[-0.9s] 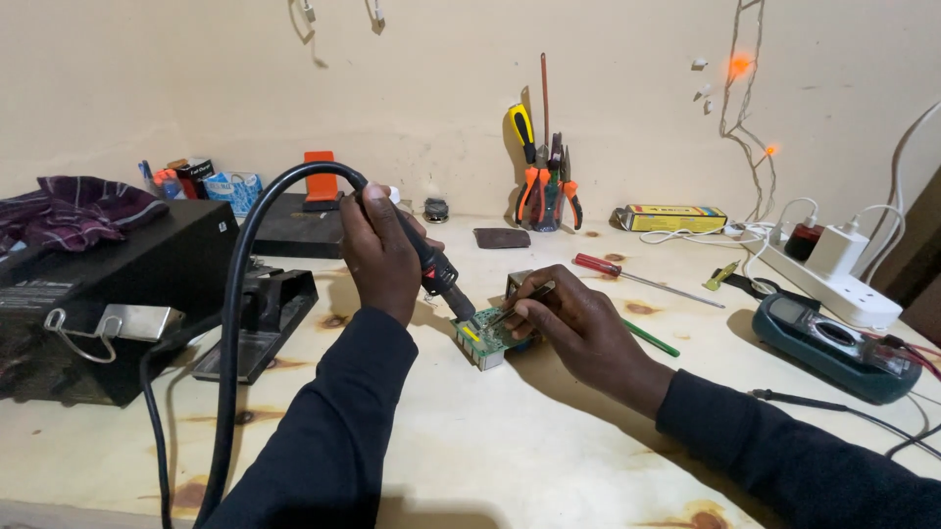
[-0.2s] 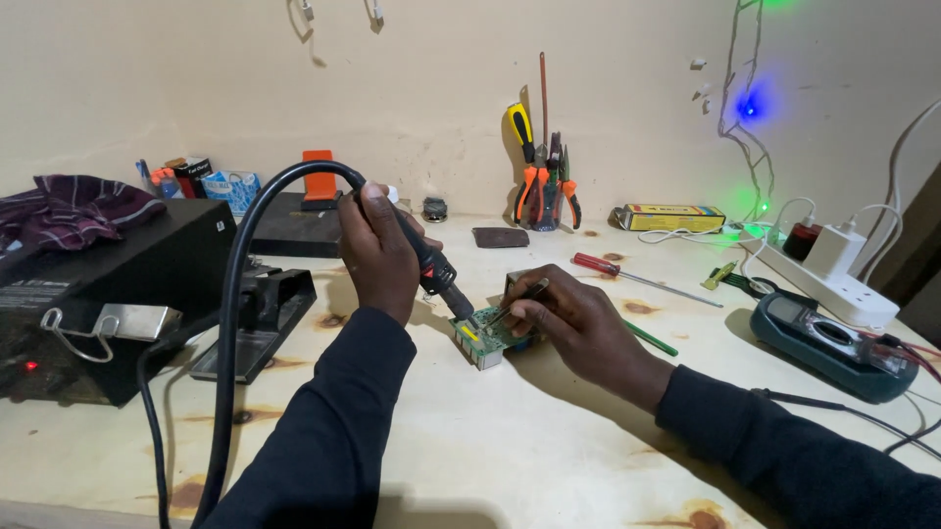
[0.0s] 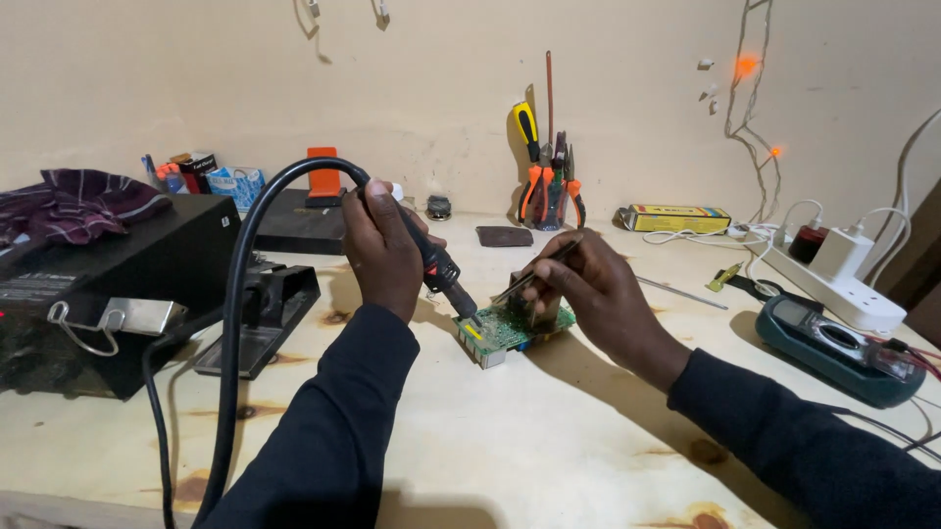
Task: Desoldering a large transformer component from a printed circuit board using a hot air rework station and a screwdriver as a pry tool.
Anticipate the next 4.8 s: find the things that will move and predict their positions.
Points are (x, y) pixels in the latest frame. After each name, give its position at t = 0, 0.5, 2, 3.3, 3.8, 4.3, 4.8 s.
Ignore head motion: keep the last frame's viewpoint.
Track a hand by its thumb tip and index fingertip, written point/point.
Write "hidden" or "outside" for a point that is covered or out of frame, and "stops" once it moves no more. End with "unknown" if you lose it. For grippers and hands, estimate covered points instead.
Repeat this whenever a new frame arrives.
dark metal tweezers: (535, 272) (512, 272) (489, 278) stops
right hand: (535, 269)/(531, 260) (506, 271)/(507, 257) (491, 300)/(485, 277) (485, 296)/(492, 275) (482, 296)/(490, 282) stops

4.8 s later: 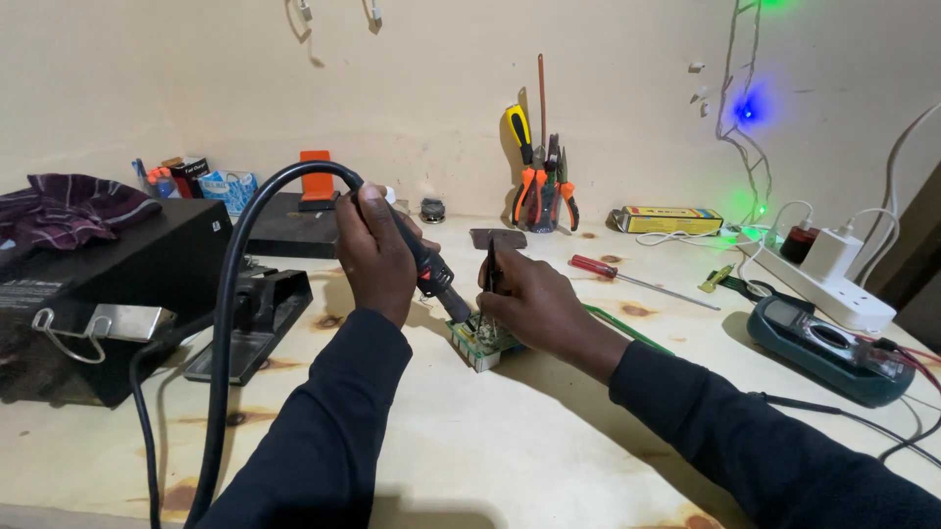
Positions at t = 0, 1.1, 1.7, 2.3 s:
black hot air gun with hose: (419, 260) (419, 260) (412, 252) (385, 242)
dark metal tweezers: (488, 279) (487, 279) (527, 243) (596, 260)
left hand: (373, 189)/(390, 191) (368, 191)/(387, 192) (360, 183)/(379, 185) (305, 180)/(334, 181)
right hand: (478, 297)/(487, 283) (477, 299)/(491, 289) (509, 269)/(508, 252) (590, 267)/(590, 251)

